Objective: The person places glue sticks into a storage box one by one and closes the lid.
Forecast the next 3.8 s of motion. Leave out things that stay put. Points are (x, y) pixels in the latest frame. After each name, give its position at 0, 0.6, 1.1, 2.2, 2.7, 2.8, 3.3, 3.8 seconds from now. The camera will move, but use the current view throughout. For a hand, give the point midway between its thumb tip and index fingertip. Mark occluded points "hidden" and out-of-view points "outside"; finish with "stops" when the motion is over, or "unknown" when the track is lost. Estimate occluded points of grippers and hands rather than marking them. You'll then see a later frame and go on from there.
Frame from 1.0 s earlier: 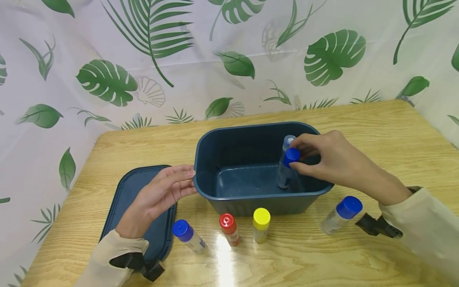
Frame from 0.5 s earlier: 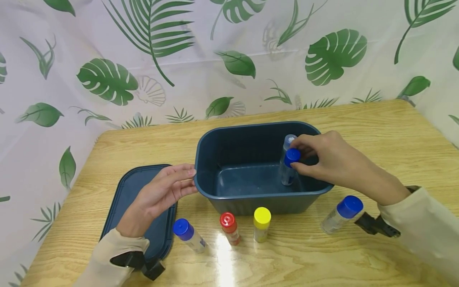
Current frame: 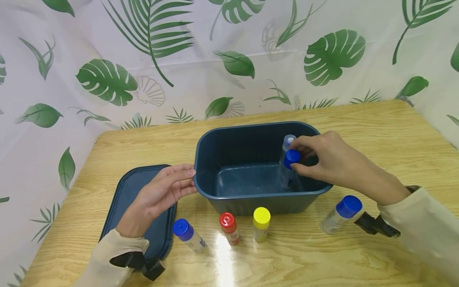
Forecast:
right hand: (293, 159) (294, 159) (298, 150) (345, 171) (353, 196) (352, 199) (345, 207) (345, 207)

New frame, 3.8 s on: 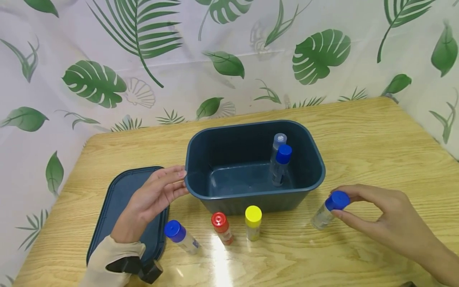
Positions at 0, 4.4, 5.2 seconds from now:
blue-capped glue stick: (330, 210) (315, 159) (294, 160)
right hand: (333, 203) (321, 146) (298, 149)

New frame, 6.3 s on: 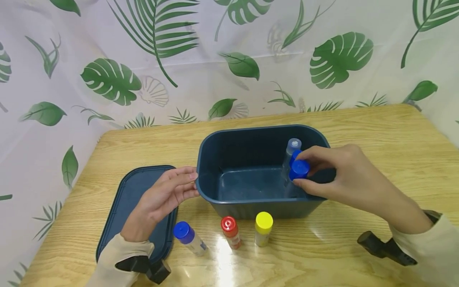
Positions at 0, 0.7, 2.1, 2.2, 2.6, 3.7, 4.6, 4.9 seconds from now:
left hand: (209, 172) (209, 172) (209, 172) (209, 171) (209, 171) (204, 179) (185, 218) (189, 224)
right hand: (298, 174) (295, 178) (302, 167) (308, 162) (335, 149) (335, 157) (334, 160) (335, 161)

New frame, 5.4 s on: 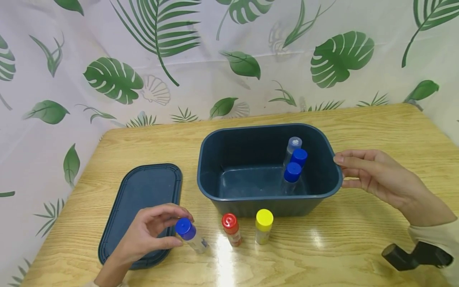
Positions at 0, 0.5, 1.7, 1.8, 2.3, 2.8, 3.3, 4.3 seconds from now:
blue-capped glue stick: (191, 235) (194, 236) (187, 218) (187, 218) (189, 216) (192, 214) (197, 210) (213, 194)
left hand: (195, 220) (201, 222) (196, 207) (196, 206) (197, 204) (200, 203) (205, 197) (218, 182)

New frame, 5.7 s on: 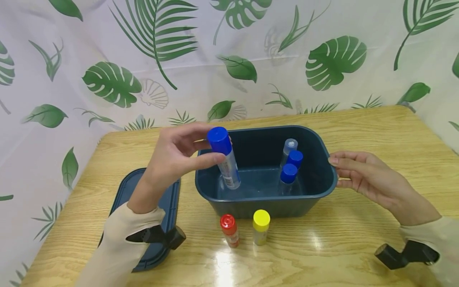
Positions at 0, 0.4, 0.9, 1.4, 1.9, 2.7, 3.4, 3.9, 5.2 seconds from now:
blue-capped glue stick: (225, 159) (226, 149) (228, 150) (232, 154) (235, 159) (235, 166) (236, 168) (235, 167) (233, 163)
left hand: (228, 144) (229, 137) (234, 137) (237, 144) (241, 150) (243, 161) (244, 162) (244, 161) (236, 146)

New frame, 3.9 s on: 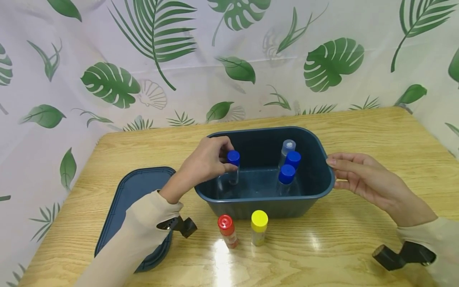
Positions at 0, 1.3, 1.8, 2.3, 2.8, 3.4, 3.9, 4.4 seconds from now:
left hand: (242, 162) (234, 147) (218, 172) (218, 204) (225, 219) (235, 222) (237, 223) (235, 217)

